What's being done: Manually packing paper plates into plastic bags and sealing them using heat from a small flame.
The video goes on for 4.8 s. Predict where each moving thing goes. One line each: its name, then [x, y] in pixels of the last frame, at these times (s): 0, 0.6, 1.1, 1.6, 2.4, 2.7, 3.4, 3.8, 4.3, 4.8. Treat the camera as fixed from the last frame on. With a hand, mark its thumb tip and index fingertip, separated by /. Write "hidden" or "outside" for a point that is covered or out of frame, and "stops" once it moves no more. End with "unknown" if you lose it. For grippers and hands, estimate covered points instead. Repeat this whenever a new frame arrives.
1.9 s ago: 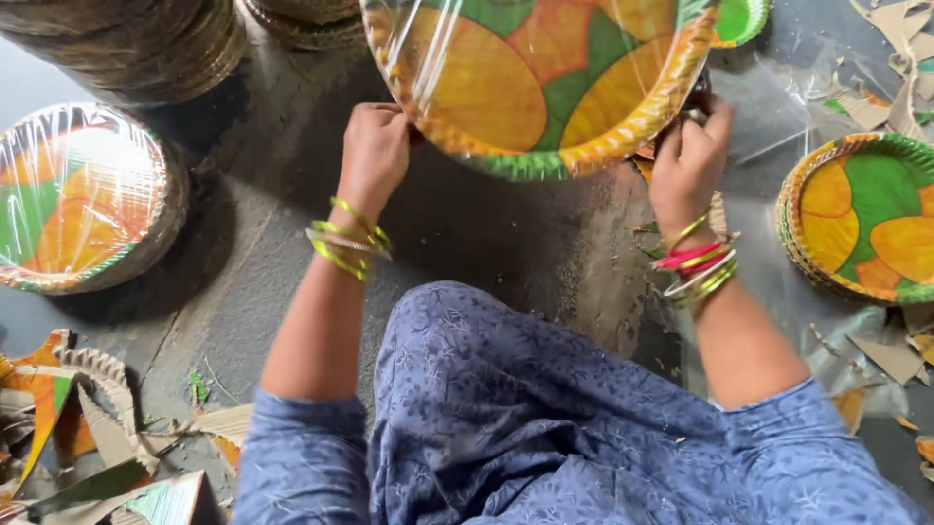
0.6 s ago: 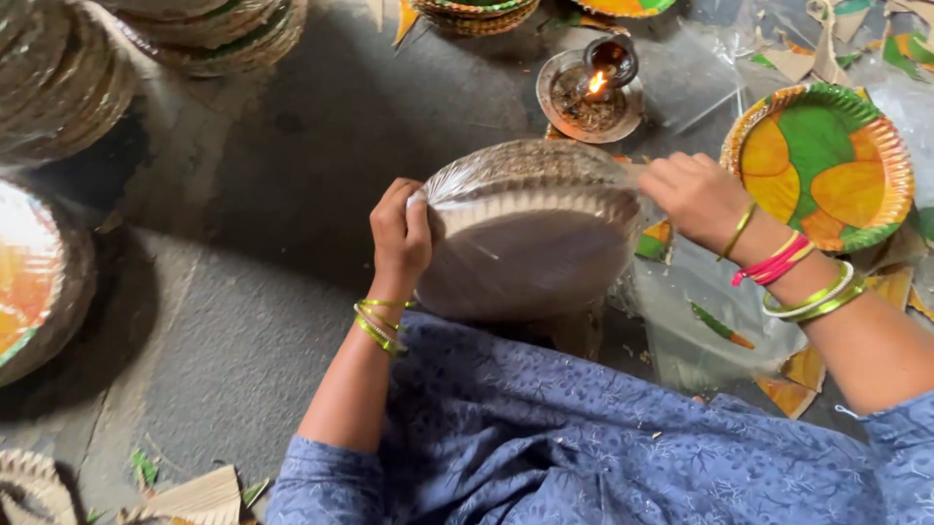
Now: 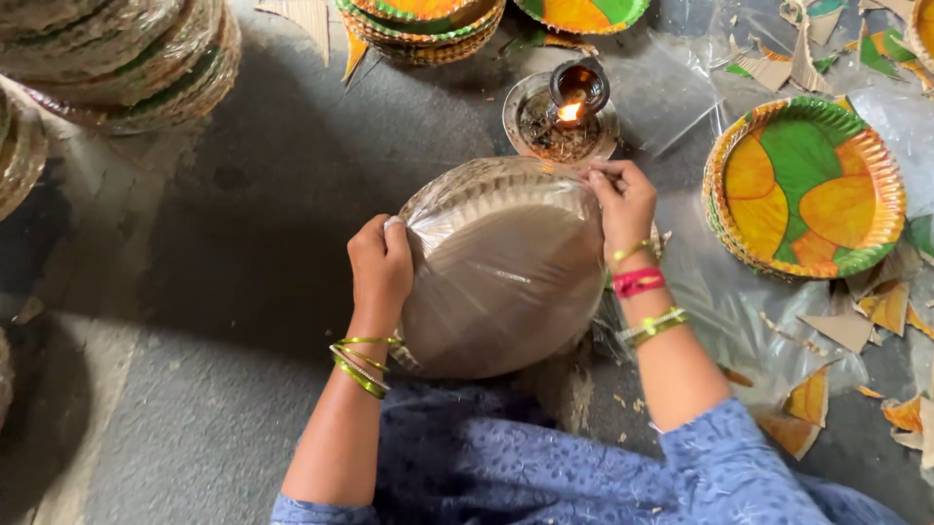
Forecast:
plastic-wrapped stack of paper plates: [499, 270] [508, 226] [504, 217] [509, 318] [550, 363] [553, 378] [557, 372] [512, 305] [518, 282] [509, 322]
left hand: [391, 219]/[396, 237] [413, 143]/[416, 161] [411, 132]/[413, 155] [407, 224]/[420, 234] [468, 307]/[471, 298] [454, 302]/[469, 290] [460, 273]/[449, 266] [382, 290]/[429, 301] [443, 310]/[428, 281] [376, 284]/[393, 273]
right hand: [591, 178]/[592, 166] [579, 128]/[597, 127] [569, 121]/[584, 120] [558, 235]/[572, 221] [499, 308]/[490, 288] [503, 317]/[503, 301] [524, 284]/[526, 279] [567, 188]/[563, 187] [572, 162]/[570, 161] [597, 236]/[606, 226]

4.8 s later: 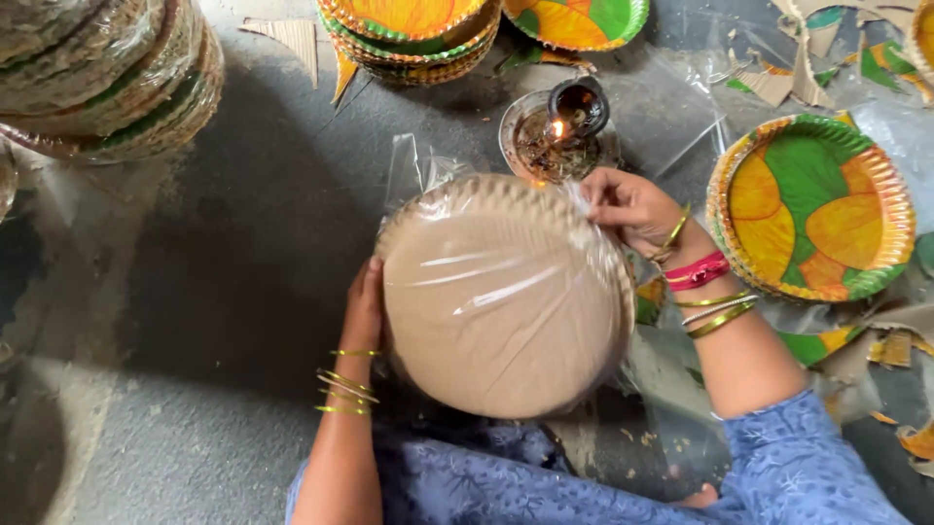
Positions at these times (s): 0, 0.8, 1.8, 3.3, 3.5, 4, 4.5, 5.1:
plastic-wrapped stack of paper plates: [504, 296] [374, 217] [391, 220] [482, 271] [490, 276] [493, 272] [491, 241] [499, 206]
left hand: [375, 262]/[391, 253] [428, 306]/[408, 286] [310, 303]/[304, 305] [329, 239]/[343, 235] [352, 243]/[361, 247] [371, 228]/[369, 244] [388, 173]/[386, 195] [403, 127]/[407, 150]
right hand: [587, 211]/[595, 201] [492, 249]/[488, 233] [518, 257]/[518, 249] [602, 171]/[600, 186] [612, 220]/[603, 208] [601, 211]/[600, 208] [571, 154]/[580, 143] [554, 110]/[571, 109]

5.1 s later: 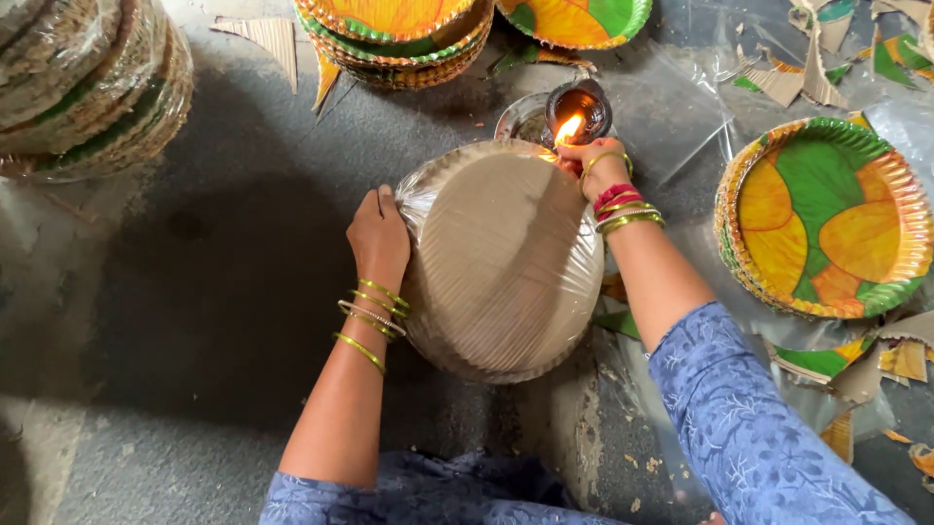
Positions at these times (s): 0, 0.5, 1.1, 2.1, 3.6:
plastic-wrapped stack of paper plates: [499, 262] [500, 284] [544, 418] [542, 360] [539, 411]
left hand: [384, 187]/[391, 210] [361, 209]/[374, 225] [487, 325]/[475, 323] [394, 358]/[441, 372] [376, 357]/[399, 345]
right hand: [560, 146]/[579, 144] [595, 173]/[620, 155] [547, 291]/[538, 267] [575, 226]/[569, 227] [609, 294]/[596, 293]

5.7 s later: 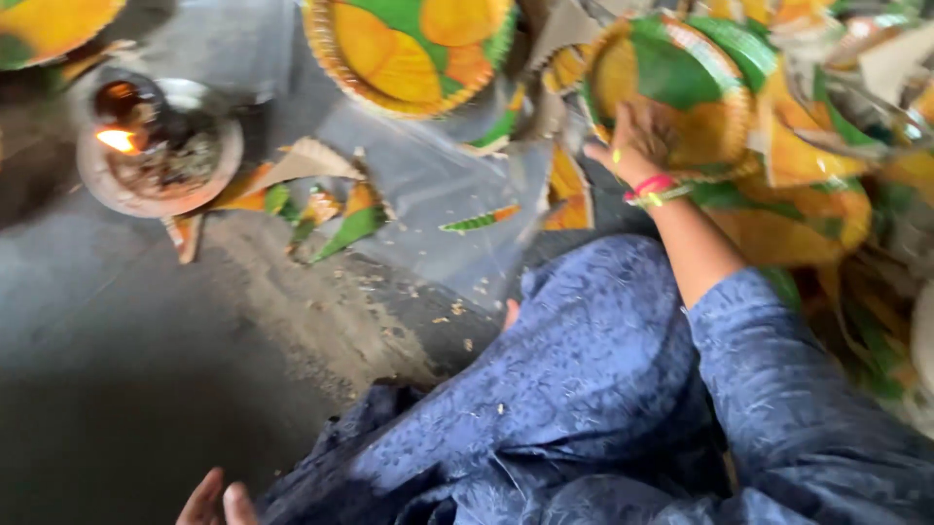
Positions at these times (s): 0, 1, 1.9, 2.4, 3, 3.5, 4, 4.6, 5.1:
green and orange paper plate: [665, 96] [512, 89] hidden hidden hidden hidden hidden hidden hidden
green and orange paper plate: [737, 61] [737, 61] [573, 86] [467, 101] [581, 94] hidden hidden hidden hidden
green and orange paper plate: [781, 207] [781, 207] [781, 207] [736, 159] [729, 86] [655, 83] [693, 188] hidden hidden
green and orange paper plate: hidden [771, 252] [771, 252] [771, 252] [771, 252] [771, 252] [819, 171] [577, 183] [714, 165]
green and orange paper plate: hidden [797, 339] [797, 339] [797, 339] [797, 339] [797, 339] [797, 339] [746, 290] hidden
green and orange paper plate: hidden hidden hidden hidden [810, 165] [810, 165] [810, 165] [810, 165] [783, 181]
left hand: [247, 470]/[224, 464] [475, 163]/[460, 158] [556, 154]/[526, 90] [425, 178]/[402, 159] [562, 144]/[542, 114] [513, 165]/[471, 117] [595, 192]/[581, 159] [508, 218]/[490, 181] [544, 189]/[532, 174]
right hand: [585, 154]/[614, 106] [678, 158]/[682, 140] [601, 201]/[603, 186] [684, 210]/[686, 198] [677, 199]/[681, 175] [755, 287]/[757, 268] [925, 215]/[917, 202] [898, 237]/outside [864, 209]/[919, 194]

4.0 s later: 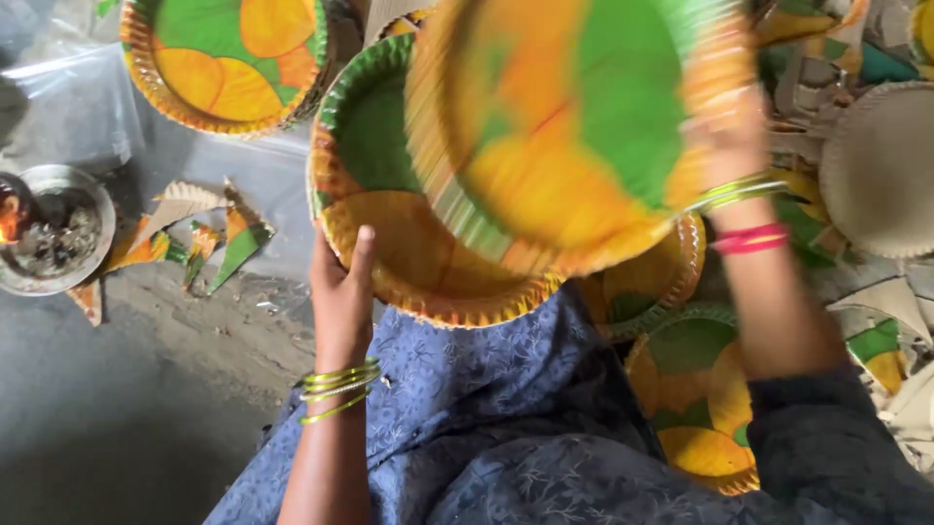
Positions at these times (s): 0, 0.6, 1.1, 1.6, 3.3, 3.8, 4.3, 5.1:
green and orange paper plate: [576, 117] [388, 204] [472, 155] [415, 239] hidden hidden hidden hidden
green and orange paper plate: [635, 270] [608, 226] hidden hidden hidden hidden hidden hidden
green and orange paper plate: [567, 114] [567, 114] [581, 121] [590, 124] hidden hidden hidden hidden
green and orange paper plate: [890, 169] [890, 169] [890, 169] [890, 169] [461, 126] [467, 156] [420, 291] hidden
green and orange paper plate: hidden [872, 24] [872, 24] [872, 24] outside outside [564, 141] [515, 214]
green and orange paper plate: [698, 401] [698, 401] [698, 401] [698, 401] [698, 401] [698, 401] [698, 401] [720, 389]
left hand: [365, 231]/[344, 201] [304, 285]/[272, 256] [312, 250]/[302, 236] [321, 298]/[285, 271] [321, 265]/[252, 214] [356, 261]/[335, 233] [383, 313]/[345, 279] [407, 280]/[341, 216]
right hand: [700, 111]/[696, 97] [710, 126]/[738, 105] [652, 124]/[686, 94] [615, 161]/[618, 159] outside [926, 26]/[875, 2] [634, 180]/[632, 167] [686, 280]/[699, 273]

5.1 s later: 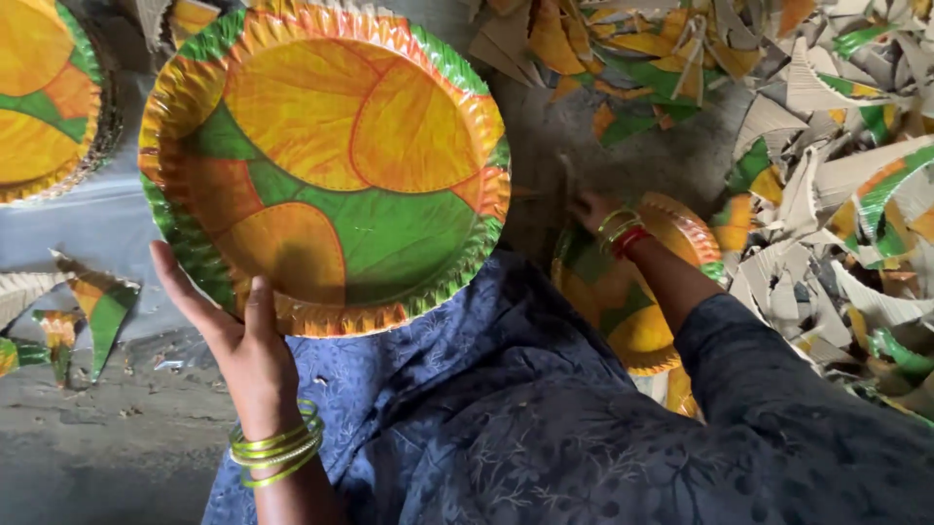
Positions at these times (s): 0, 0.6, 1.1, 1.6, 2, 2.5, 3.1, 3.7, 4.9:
green and orange paper plate: [324, 168] [293, 209] hidden hidden hidden hidden hidden hidden hidden
green and orange paper plate: [636, 284] [458, 49] [298, 171] [233, 132] [328, 210] [370, 244] hidden hidden hidden
green and orange paper plate: hidden hidden [707, 216] [707, 216] [750, 117] [452, 67] [407, 236] [418, 224] hidden
green and orange paper plate: hidden hidden hidden hidden [449, 49] [451, 86] [452, 108] outside [158, 362]
left hand: [267, 286]/[154, 245] [255, 313]/[173, 276] [257, 312]/[154, 307] [232, 295]/[148, 268] [297, 284]/[206, 240] [318, 257]/[242, 225] [342, 314]/[295, 294] [329, 302]/[266, 284] outside/[195, 481]
right hand: [570, 201]/[578, 191] [463, 149]/[411, 112] [395, 332]/[345, 305] [606, 161]/[621, 129] [660, 159]/[673, 159] [487, 212]/[461, 191] [516, 123]/[541, 111] [609, 7]/outside outside/[161, 434]

